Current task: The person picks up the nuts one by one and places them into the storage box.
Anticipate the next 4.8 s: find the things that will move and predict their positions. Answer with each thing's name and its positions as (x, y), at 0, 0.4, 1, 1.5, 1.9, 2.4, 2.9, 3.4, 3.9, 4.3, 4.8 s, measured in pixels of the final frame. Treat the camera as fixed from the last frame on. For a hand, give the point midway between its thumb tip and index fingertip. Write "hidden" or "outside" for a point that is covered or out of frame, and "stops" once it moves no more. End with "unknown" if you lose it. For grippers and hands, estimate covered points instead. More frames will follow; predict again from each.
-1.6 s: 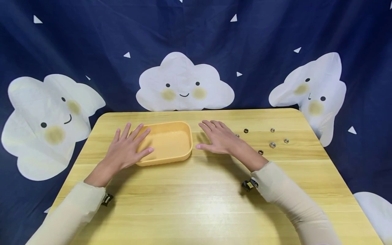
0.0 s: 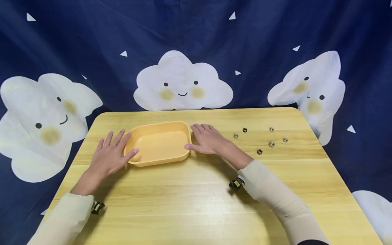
orange plastic storage box: (158, 144) (158, 144) (159, 144) (159, 144) (158, 144) (159, 144) (162, 145) (169, 145) (175, 146) (181, 148) (186, 148)
left hand: (131, 142) (128, 142) (127, 147) (123, 149) (124, 150) (125, 152) (127, 154) (135, 154) (141, 155) (147, 156) (151, 156)
right hand: (187, 135) (185, 136) (188, 139) (189, 141) (190, 142) (191, 144) (193, 144) (201, 146) (208, 148) (214, 150) (219, 151)

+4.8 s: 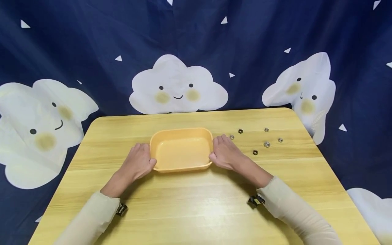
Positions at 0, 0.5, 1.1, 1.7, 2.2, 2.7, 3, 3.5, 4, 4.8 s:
orange plastic storage box: (182, 150) (184, 150) (190, 151) stops
left hand: (148, 159) (150, 159) (156, 159) stops
right hand: (215, 152) (218, 153) (223, 154) (223, 153) (222, 151) (223, 152) (225, 149) (230, 143) (231, 142) (232, 138)

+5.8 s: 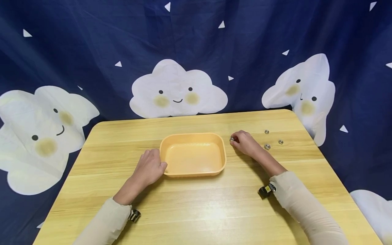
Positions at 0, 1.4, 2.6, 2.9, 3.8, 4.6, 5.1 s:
silver metal nut: (232, 140) (232, 140) (232, 140) (232, 142) (231, 141) (228, 148) (229, 148)
right hand: (230, 140) (231, 141) (232, 142) (232, 143) (230, 141) (227, 146) (227, 149)

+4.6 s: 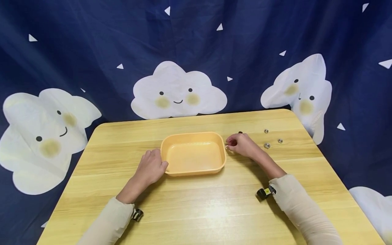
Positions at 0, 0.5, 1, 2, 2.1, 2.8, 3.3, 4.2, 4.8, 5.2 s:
silver metal nut: (227, 147) (228, 147) (229, 147) (229, 134) (228, 134) (223, 132) (218, 132) (204, 140) (197, 146) (197, 149)
right hand: (227, 145) (227, 149) (228, 149) (227, 136) (227, 136) (223, 133) (217, 133) (202, 142) (196, 148) (196, 152)

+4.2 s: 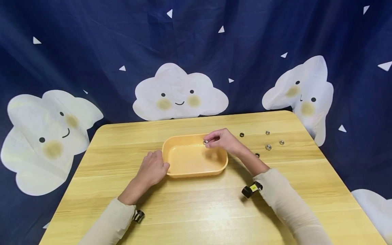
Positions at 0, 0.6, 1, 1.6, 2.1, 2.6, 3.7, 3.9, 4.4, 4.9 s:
silver metal nut: (206, 142) (198, 148) (198, 150) (198, 153) stops
right hand: (204, 144) (197, 150) (198, 153) (198, 155) (198, 156) (198, 156) (202, 144) (204, 144) (214, 141) (225, 141)

